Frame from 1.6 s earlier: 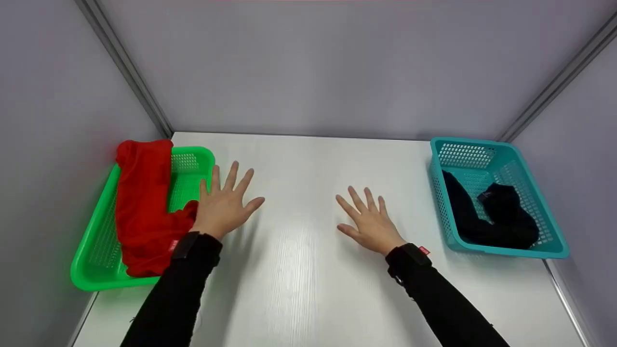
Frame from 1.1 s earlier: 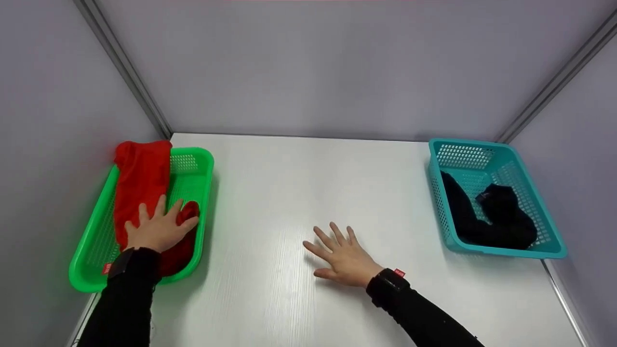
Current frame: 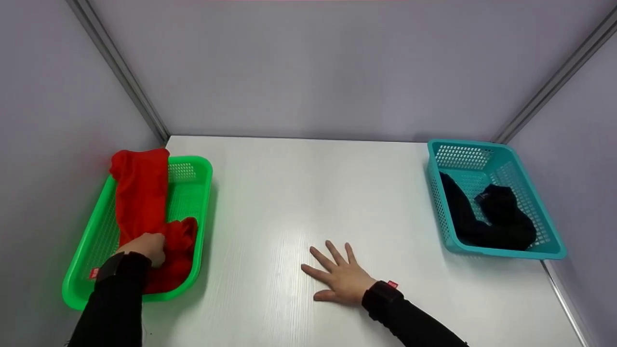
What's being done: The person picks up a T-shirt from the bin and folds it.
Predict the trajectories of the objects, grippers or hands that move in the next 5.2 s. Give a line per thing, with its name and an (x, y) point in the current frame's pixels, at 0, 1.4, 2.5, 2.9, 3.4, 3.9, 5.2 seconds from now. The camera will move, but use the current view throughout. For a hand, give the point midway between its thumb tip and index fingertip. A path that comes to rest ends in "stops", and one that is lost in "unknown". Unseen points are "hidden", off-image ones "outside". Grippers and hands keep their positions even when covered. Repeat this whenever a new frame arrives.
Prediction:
red T-shirt: (148, 220) (324, 193) (340, 230) (344, 224) (338, 201) (316, 202) (303, 201)
left hand: (157, 256) (297, 148) (335, 196) (321, 205) (273, 170) (269, 198) (351, 243)

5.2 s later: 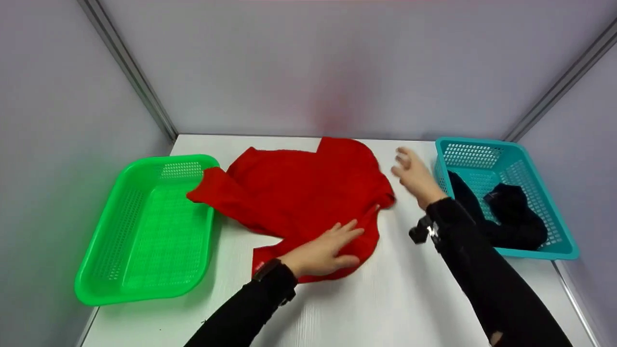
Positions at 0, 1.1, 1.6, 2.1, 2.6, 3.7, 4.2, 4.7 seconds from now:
red T-shirt: (308, 200) (331, 201) (332, 197) (332, 197) (332, 196) (335, 213) (332, 205) (326, 202)
left hand: (357, 242) (277, 228) (257, 225) (249, 233) (246, 232) (225, 264) (234, 232) (234, 216)
right hand: (392, 160) (356, 249) (393, 237) (396, 269) (407, 246) (457, 245) (433, 193) (411, 164)

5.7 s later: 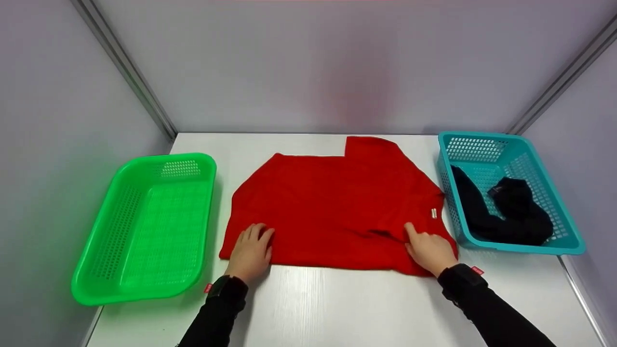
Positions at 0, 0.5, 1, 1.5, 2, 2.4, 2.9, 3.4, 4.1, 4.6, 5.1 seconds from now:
red T-shirt: (337, 212) (338, 211) (339, 216) (342, 229) (342, 231) (340, 236) (338, 236) (339, 239) (338, 242) (339, 237) hidden
left hand: (270, 239) (267, 236) (258, 220) (253, 222) (254, 230) (263, 221) (263, 217) (278, 218) (284, 235) (250, 182) unknown
right hand: (407, 239) (388, 215) (389, 216) (392, 215) (388, 206) (395, 201) (386, 195) (376, 207) (355, 232) (385, 163) unknown

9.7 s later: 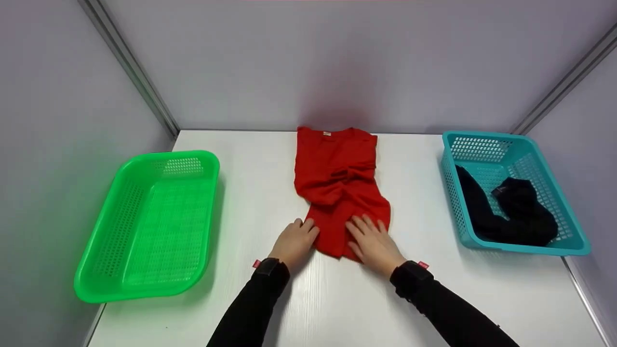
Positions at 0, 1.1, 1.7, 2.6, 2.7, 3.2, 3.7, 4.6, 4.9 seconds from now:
red T-shirt: (339, 191) (341, 190) (342, 206) (342, 197) (341, 197) (340, 196) (341, 192) (341, 234) (340, 236)
left hand: (312, 236) (319, 242) (315, 257) (302, 182) (300, 191) (309, 252) (297, 238) (301, 193) (297, 199)
right hand: (347, 235) (392, 245) (393, 261) (374, 182) (373, 189) (378, 251) (389, 235) (385, 201) (385, 202)

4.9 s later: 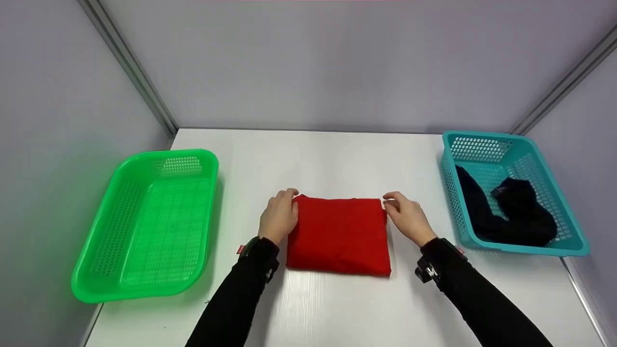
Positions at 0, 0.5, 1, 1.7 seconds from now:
left hand: (296, 199) (298, 212) (294, 219) (291, 241)
right hand: (384, 202) (378, 212) (381, 222) (383, 245)

